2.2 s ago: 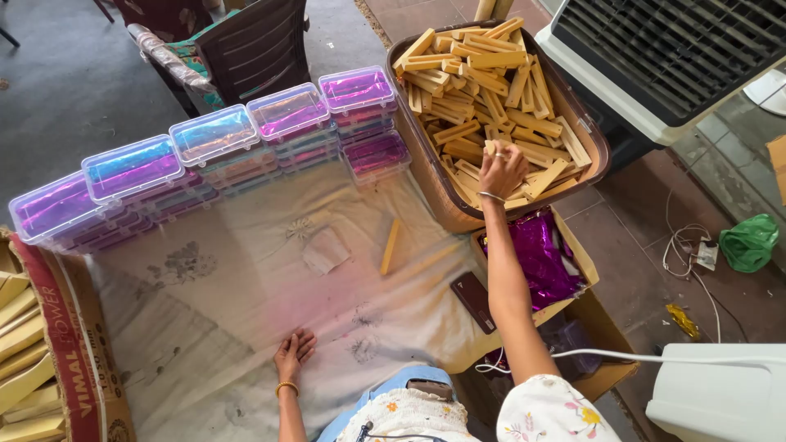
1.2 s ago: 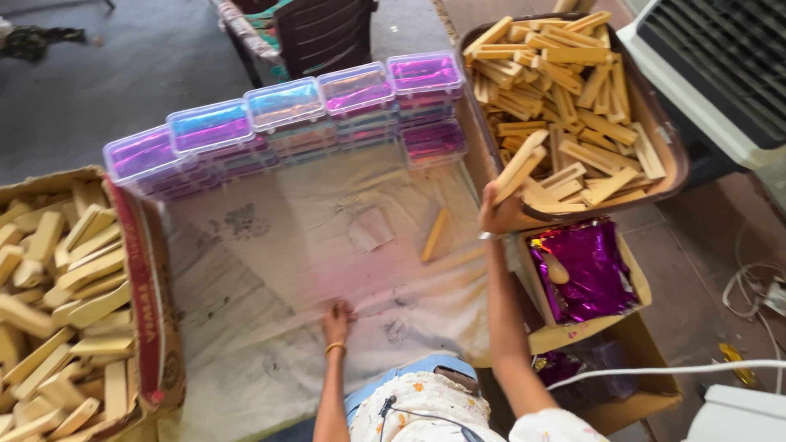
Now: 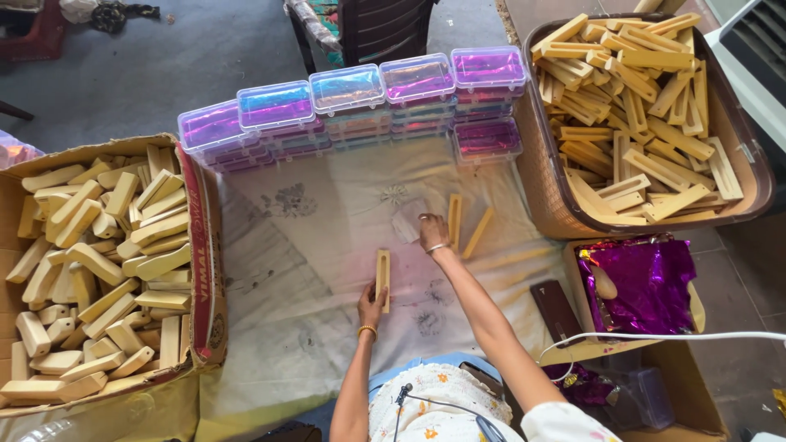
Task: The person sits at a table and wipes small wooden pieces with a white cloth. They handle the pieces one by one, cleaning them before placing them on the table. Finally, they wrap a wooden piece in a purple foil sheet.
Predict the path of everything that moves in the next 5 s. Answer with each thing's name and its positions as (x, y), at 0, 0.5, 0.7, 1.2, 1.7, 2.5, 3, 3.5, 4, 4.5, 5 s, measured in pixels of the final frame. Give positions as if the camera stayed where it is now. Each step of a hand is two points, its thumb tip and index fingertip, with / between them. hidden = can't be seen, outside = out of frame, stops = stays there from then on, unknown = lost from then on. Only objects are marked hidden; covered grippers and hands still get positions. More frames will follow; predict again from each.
slotted wooden piece: (383, 280) (385, 281) (383, 272) (387, 259) (396, 251) (382, 262) (389, 255) (381, 260) stops
small white cloth: (410, 221) (413, 231) (417, 250) (383, 256) (386, 256) (411, 244) (376, 258) stops
left hand: (385, 285)/(379, 277) (386, 286)/(380, 277) (384, 278)/(374, 273) (365, 256)/(367, 256) (361, 258)/(369, 253) (353, 257)/(356, 256) (364, 257)/(359, 255) (371, 253)/(364, 251) (370, 254)/(360, 254) (369, 255)/(368, 250) (376, 254)/(372, 249)
right hand: (420, 226)/(419, 212) (411, 229)/(410, 226) (411, 247)/(422, 240) (386, 270)/(384, 261) (387, 269)/(382, 259) (415, 246)/(418, 242) (389, 262)/(387, 252) (380, 267)/(379, 252) (381, 265)/(377, 254) (381, 263)/(376, 252) (385, 263)/(385, 251)

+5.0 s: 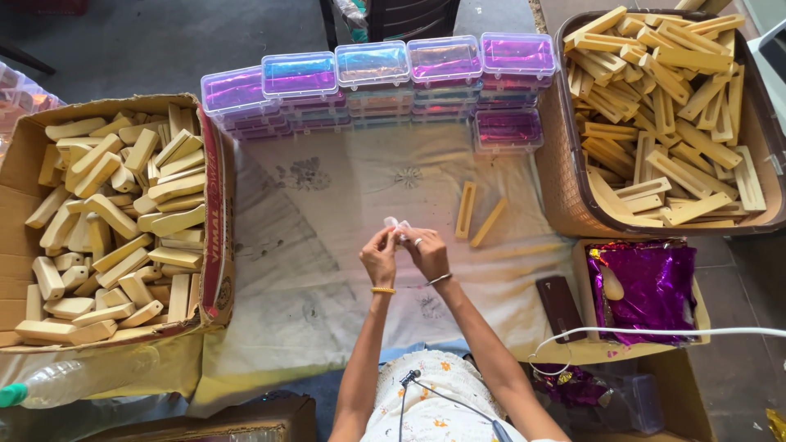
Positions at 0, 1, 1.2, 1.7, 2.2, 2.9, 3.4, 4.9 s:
slotted wooden piece: (400, 236) (387, 231) (395, 240) (412, 225) (404, 242) (397, 246) (409, 243) (418, 241)
small white cloth: (397, 228) (417, 230) (396, 230) (401, 232) (418, 225) (418, 233) (434, 231) (432, 222)
left hand: (394, 230)/(391, 225) (383, 231)/(379, 216) (380, 231)/(398, 221) (365, 236)/(387, 227) (373, 231)/(398, 239) (378, 229)/(391, 239) (397, 238)/(400, 248) (412, 241)/(419, 233)
right hand: (403, 240)/(403, 228) (432, 221)/(420, 217) (396, 240)/(399, 215) (386, 247)/(380, 233) (422, 220)/(414, 226) (421, 234)/(421, 232) (445, 216)/(436, 229) (429, 221)/(437, 215)

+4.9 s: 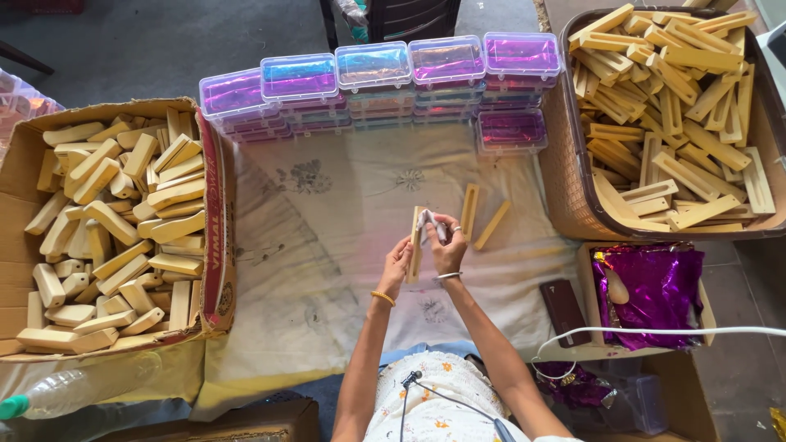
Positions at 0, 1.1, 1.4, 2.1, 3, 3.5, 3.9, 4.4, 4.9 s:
slotted wooden piece: (416, 243) (412, 246) (398, 239) (389, 243) (393, 246) (402, 251) (397, 247) (421, 249) (416, 248)
small white cloth: (431, 225) (423, 232) (407, 261) (396, 252) (397, 253) (411, 233) (419, 222) (434, 233) (443, 233)
left hand: (410, 243)/(418, 235) (404, 245)/(409, 235) (390, 241)/(391, 230) (379, 242)/(382, 232) (379, 244)/(393, 238) (394, 242)/(401, 236) (376, 241)/(395, 236) (420, 265)/(420, 240) (412, 263)/(399, 236)
right hand: (428, 223)/(436, 218) (422, 227)/(426, 218) (405, 261)/(405, 253) (402, 256)/(404, 247) (392, 260)/(391, 251) (409, 238)/(411, 232) (421, 232)/(423, 229) (436, 225)/(434, 226) (451, 218)/(437, 229)

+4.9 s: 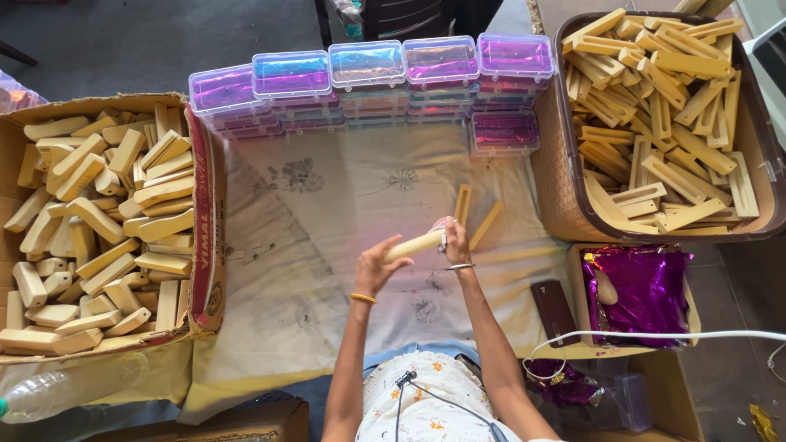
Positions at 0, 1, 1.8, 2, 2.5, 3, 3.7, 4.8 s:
slotted wooden piece: (414, 246) (419, 234) (423, 240) (399, 244) (407, 236) (399, 243) (370, 231) (418, 256)
small white cloth: (441, 231) (403, 226) (395, 240) (423, 232) (408, 227) (425, 229) (398, 240) (435, 237)
left hand: (410, 261)/(397, 234) (382, 237)/(381, 229) (382, 238)/(387, 234) (372, 236)/(374, 228) (385, 239)/(382, 227) (369, 237)/(365, 231) (381, 241)/(381, 231) (412, 268)/(410, 258)
right hand: (449, 216)/(435, 227) (401, 244)/(402, 229) (384, 255)/(387, 233) (399, 244)/(404, 226) (401, 237)/(398, 223) (415, 240)/(416, 221) (400, 238)/(400, 235) (440, 224)/(433, 230)

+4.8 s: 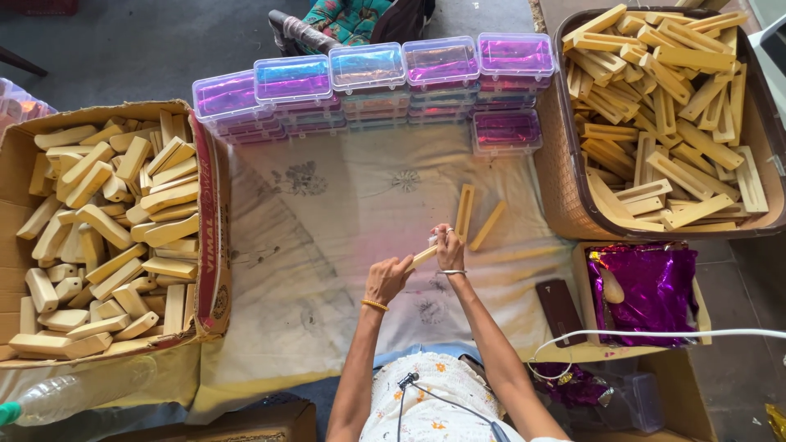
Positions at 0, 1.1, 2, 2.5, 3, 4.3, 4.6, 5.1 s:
slotted wooden piece: (420, 257) (406, 252) (397, 250) (403, 247) (403, 247) (400, 250) (405, 245) (408, 249)
small white cloth: (436, 237) (435, 238) (393, 259) (401, 253) (420, 237) (413, 250) (420, 247) (428, 251)
left hand: (414, 269)/(411, 258) (397, 261)/(387, 242) (385, 266)/(380, 253) (390, 264)/(386, 251) (389, 261)/(385, 250) (392, 253)/(381, 237) (401, 247)/(391, 226) (401, 254)/(393, 232)
right hand: (441, 224)/(434, 230) (435, 231)/(434, 232) (398, 260)/(390, 258) (399, 259)/(395, 258) (424, 245)/(421, 240) (406, 251)/(407, 242) (416, 248)/(419, 243) (417, 251)/(420, 246)

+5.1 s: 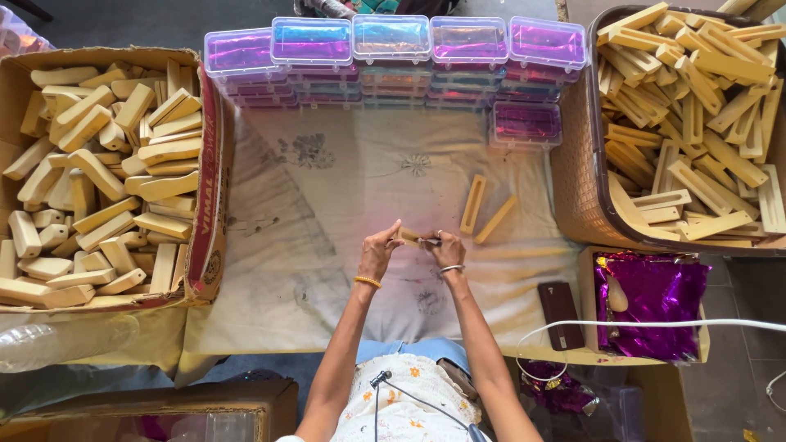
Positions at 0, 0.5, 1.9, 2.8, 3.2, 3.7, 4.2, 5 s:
slotted wooden piece: (411, 237) (411, 236) (394, 242) (395, 242) (391, 239) (389, 240) (400, 238) (401, 243)
small white cloth: (430, 242) (428, 242) (398, 240) (372, 240) (414, 240) (407, 237) (390, 232) (378, 245)
left hand: (403, 241)/(398, 218) (402, 240)/(397, 216) (376, 233)/(376, 233) (380, 234)/(373, 231) (375, 240)/(373, 224) (382, 244)/(379, 236) (371, 232)/(379, 243) (378, 237)/(389, 254)
right hand: (419, 240)/(423, 236) (421, 239)/(424, 234) (385, 244)/(394, 229) (372, 255)/(376, 229) (413, 249)/(416, 228) (403, 244)/(410, 225) (387, 245)/(383, 228) (380, 251)/(377, 237)

